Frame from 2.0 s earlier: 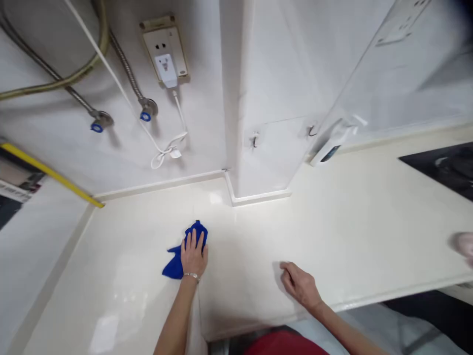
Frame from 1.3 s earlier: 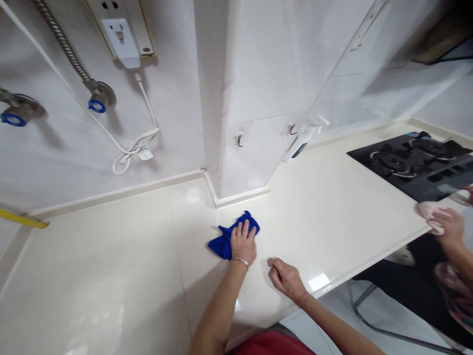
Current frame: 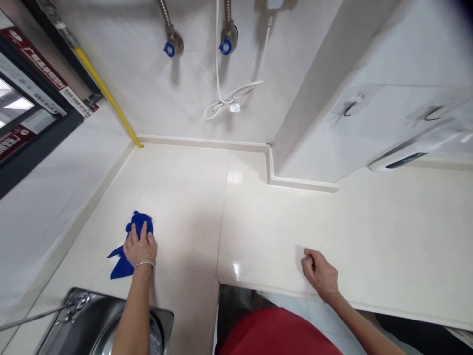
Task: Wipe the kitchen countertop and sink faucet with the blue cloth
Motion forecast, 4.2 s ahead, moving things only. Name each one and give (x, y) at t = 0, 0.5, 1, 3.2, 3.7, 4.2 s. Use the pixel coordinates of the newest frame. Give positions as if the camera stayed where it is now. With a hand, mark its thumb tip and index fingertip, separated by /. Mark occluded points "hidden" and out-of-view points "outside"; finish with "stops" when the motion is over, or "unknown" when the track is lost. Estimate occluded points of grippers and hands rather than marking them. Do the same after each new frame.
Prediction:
blue cloth: (132, 245) (204, 264) (291, 250) (206, 165) (244, 161) (244, 173)
left hand: (150, 232)/(145, 223) (220, 265)/(224, 248) (311, 268)/(323, 256) (221, 164)/(219, 155) (260, 163)/(262, 155) (259, 177)/(263, 171)
right hand: (310, 259)/(307, 254) (309, 259)/(303, 253) (335, 256)/(328, 248) unknown

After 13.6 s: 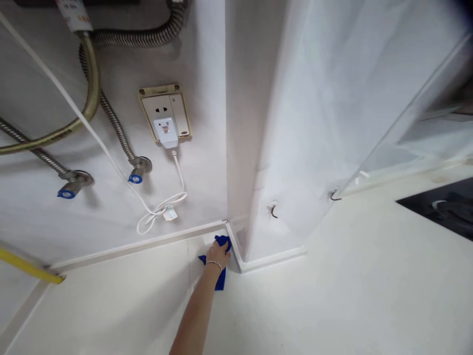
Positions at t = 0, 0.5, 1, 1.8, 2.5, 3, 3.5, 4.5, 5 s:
blue cloth: (217, 260) (224, 304) outside outside outside outside outside outside (224, 344)
left hand: (226, 253)/(227, 243) (237, 299)/(240, 280) outside/(290, 354) outside outside outside outside outside outside

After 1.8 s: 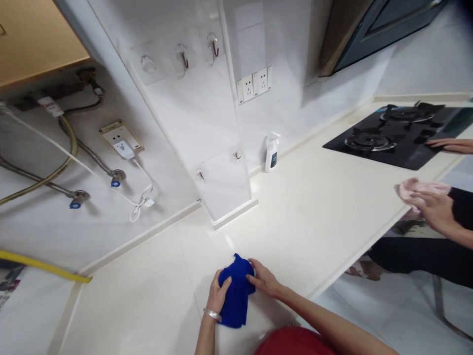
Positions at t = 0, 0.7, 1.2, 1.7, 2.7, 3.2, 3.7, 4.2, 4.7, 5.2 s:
blue cloth: (236, 290) (201, 273) (231, 296) (225, 298) (215, 286) (191, 255) (228, 298) (230, 300) (217, 281) (226, 274)
left hand: (230, 276)/(230, 272) (178, 279)/(174, 270) (196, 287)/(218, 285) (193, 291)/(201, 293) (205, 317)/(205, 330) (164, 267)/(169, 274) unknown
right hand: (249, 276)/(246, 269) (228, 259)/(227, 259) (233, 265)/(237, 274) (237, 265)/(232, 262) (249, 286)/(246, 279) (215, 238)/(214, 233) (258, 283)/(256, 281) (270, 299)/(258, 300) (226, 251)/(223, 247) (221, 285)/(210, 271)

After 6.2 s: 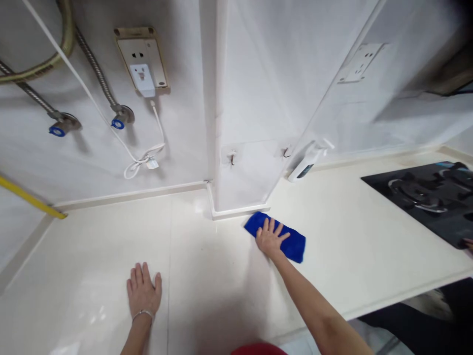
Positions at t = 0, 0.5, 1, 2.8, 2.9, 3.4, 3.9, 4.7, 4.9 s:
blue cloth: (276, 237) (214, 237) (237, 240) (325, 309) (350, 306) (341, 309) (305, 292) (189, 280) (175, 303)
right hand: (260, 229)/(266, 220) (199, 243)/(203, 227) (232, 250)/(224, 234) (326, 324)/(306, 293) (351, 321)/(332, 290) (341, 320)/(330, 292) (289, 295)/(285, 271) (175, 301)/(168, 277) (163, 332)/(150, 310)

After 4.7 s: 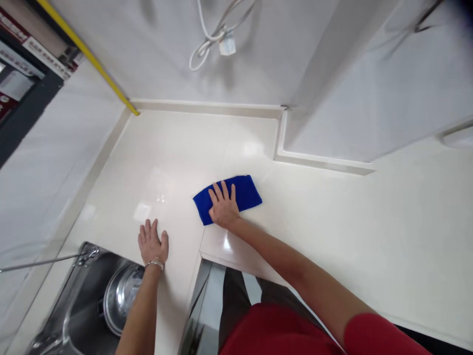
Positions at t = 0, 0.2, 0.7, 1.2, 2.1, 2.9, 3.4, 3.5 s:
blue cloth: (228, 199) (212, 210) (231, 240) (276, 264) (158, 248) (109, 228) (98, 222) (98, 223)
left hand: (163, 232)/(155, 221) (164, 232)/(155, 221) (164, 233)/(156, 222) (164, 245)/(158, 232) outside outside stops
right hand: (212, 208)/(210, 190) (199, 223)/(192, 206) (227, 254)/(210, 244) (280, 278)/(256, 268) (157, 262)/(142, 255) (105, 243)/(94, 240) (89, 235)/(83, 229) (88, 236)/(83, 229)

